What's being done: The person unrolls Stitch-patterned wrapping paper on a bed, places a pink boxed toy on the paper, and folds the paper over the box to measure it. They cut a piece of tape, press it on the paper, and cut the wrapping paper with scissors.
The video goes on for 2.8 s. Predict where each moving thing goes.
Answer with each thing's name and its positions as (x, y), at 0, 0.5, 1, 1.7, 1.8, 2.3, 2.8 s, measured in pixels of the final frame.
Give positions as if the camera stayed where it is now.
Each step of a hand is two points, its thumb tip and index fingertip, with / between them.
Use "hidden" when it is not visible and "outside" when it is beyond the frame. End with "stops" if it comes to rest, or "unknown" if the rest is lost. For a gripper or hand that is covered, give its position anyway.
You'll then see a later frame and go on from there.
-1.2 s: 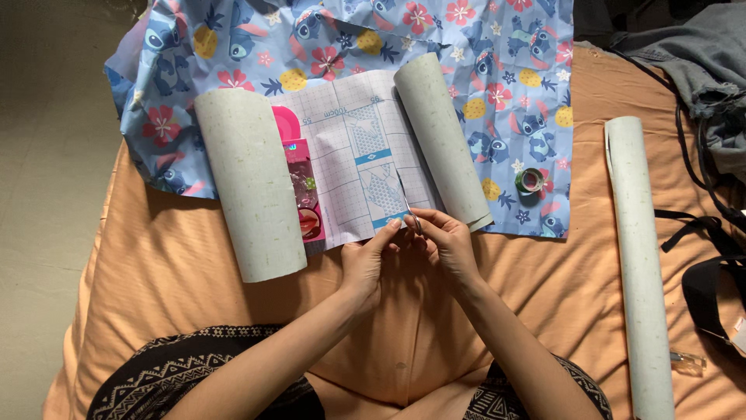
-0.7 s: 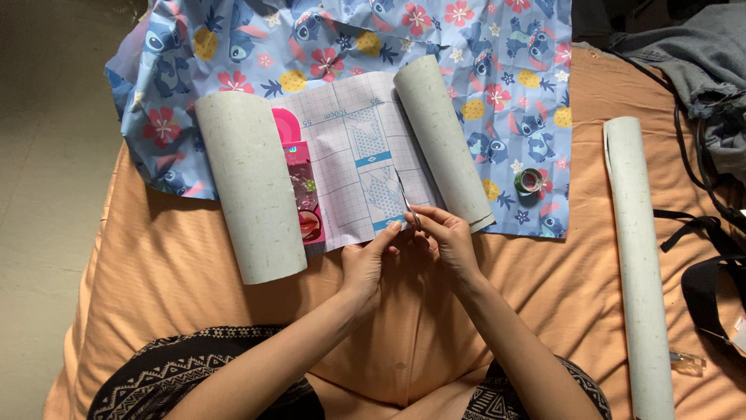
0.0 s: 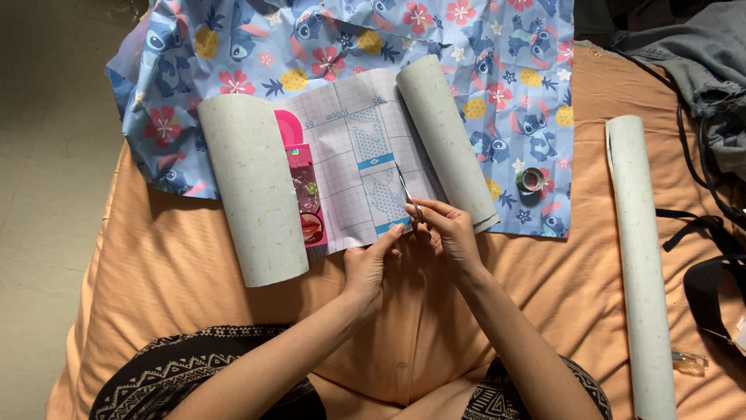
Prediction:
small metal scissors: (409, 199) (410, 197) (409, 195) (409, 188) (409, 187) (410, 183) (408, 180)
pale green paper roll with grid backing: (351, 165) (352, 166) (352, 167) (356, 172) (355, 172) (359, 176) (358, 178)
pink boxed toy: (303, 178) (304, 180) (306, 182) (309, 187) (309, 188) (311, 191) (312, 194)
left hand: (398, 228)/(393, 225) (398, 229)/(393, 226) (399, 231)/(394, 227) (403, 237)/(397, 234) (404, 236)/(397, 234) (406, 240)/(398, 235) (406, 243)/(397, 235)
right hand: (422, 206)/(412, 199) (423, 204)/(413, 196) (420, 205)/(412, 195) (423, 197)/(412, 188) (422, 197)/(412, 188) (424, 192)/(413, 184) (421, 187)/(410, 178)

